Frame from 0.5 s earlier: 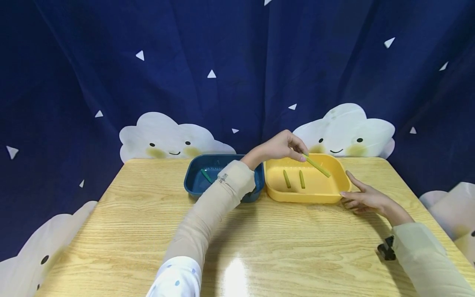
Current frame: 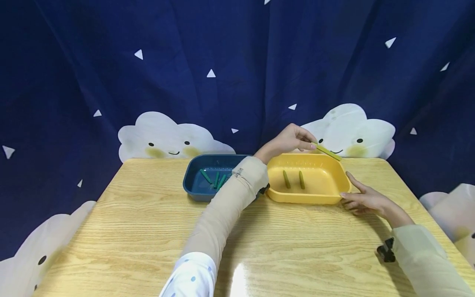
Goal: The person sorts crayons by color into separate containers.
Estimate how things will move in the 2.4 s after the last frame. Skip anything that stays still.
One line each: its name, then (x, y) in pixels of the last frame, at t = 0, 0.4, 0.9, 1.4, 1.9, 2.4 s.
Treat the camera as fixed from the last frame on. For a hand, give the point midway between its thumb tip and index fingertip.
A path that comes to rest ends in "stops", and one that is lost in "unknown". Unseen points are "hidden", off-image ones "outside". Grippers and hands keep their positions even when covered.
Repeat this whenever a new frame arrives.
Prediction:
yellow-green crayon: (327, 152) (321, 147) (310, 160) (307, 168) (309, 182) (309, 182)
left hand: (318, 147) (316, 139) (309, 149) (307, 158) (308, 154) (310, 147)

